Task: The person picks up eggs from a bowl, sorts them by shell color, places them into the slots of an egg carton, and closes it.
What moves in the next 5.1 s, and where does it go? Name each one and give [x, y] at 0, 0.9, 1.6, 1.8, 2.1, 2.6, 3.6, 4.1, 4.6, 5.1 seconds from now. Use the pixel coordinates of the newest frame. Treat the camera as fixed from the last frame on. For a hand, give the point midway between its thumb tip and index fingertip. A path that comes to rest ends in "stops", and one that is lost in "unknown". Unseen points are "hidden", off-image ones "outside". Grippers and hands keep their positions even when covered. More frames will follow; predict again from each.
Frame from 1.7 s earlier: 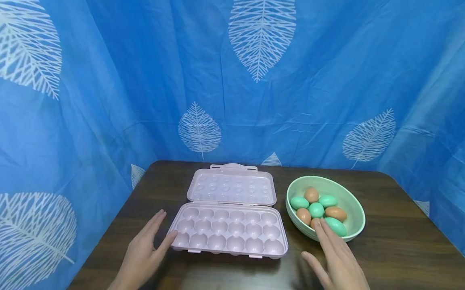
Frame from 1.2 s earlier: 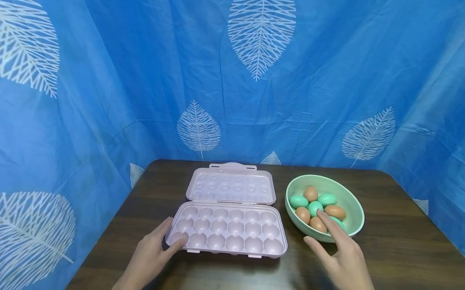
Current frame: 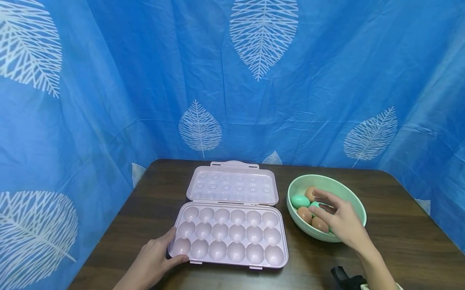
brown egg: [304, 214] [302, 212] [301, 211] [301, 209] [302, 207] [290, 194] [209, 207] [194, 210] stops
right hand: [313, 199] [302, 207] [301, 209] [301, 208] [303, 203] [293, 191] [208, 204] [192, 210] stops

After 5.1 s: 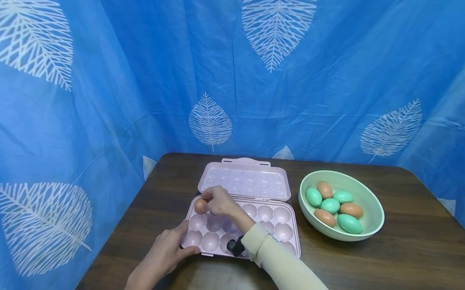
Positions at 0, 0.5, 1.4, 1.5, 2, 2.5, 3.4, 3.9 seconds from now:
right hand: [201, 204] [204, 199] [258, 202] [263, 202] [284, 204] [309, 207] [326, 204] [320, 212]

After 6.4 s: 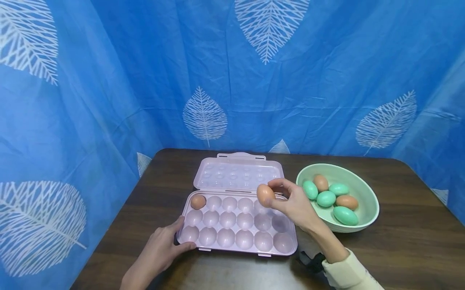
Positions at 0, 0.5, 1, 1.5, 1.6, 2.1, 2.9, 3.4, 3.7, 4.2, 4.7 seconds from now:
brown egg: [265, 195] [239, 198] [219, 193] [213, 196] [212, 196] [209, 201] stops
right hand: [267, 194] [240, 197] [221, 192] [214, 194] [213, 194] [210, 200] [213, 198] [221, 197] [229, 194] [253, 185] [284, 182]

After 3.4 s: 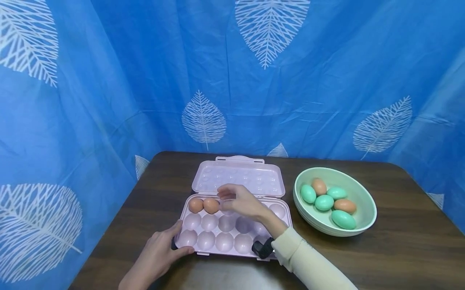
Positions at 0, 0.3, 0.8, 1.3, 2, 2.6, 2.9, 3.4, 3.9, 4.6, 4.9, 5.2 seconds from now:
brown egg: [345, 206] [345, 206] [345, 206] [345, 206] [345, 206] [345, 206] [345, 206] [343, 206] [342, 208] [341, 201] [342, 197] [342, 195]
right hand: [220, 200] [228, 197] [252, 188] [283, 185] [331, 185] [344, 193] [346, 199] [345, 206] [343, 210] [342, 200] [344, 193] [343, 191]

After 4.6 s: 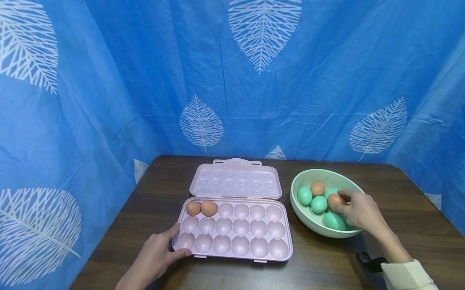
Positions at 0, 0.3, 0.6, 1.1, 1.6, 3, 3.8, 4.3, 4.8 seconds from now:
brown egg: [336, 202] [337, 198] [337, 196] [311, 187] [268, 188] [223, 208] stops
right hand: [338, 201] [340, 195] [339, 192] [312, 185] [270, 185] [222, 208] [223, 206] [227, 193] [243, 182]

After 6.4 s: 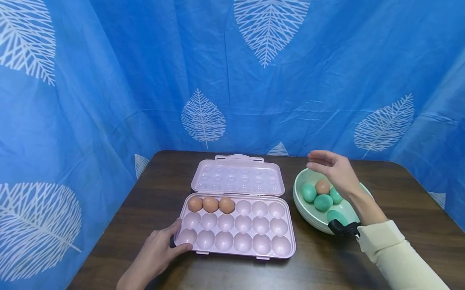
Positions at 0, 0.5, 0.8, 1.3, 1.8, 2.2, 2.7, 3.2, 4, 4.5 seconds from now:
brown egg: [323, 188] [323, 188] [323, 188] [323, 188] [323, 188] [323, 189] [320, 188] [309, 188] [310, 183] [311, 172]
right hand: [310, 159] [317, 162] [319, 171] [317, 170] [315, 175] [315, 178] [318, 186] [312, 189] [312, 183] [314, 172]

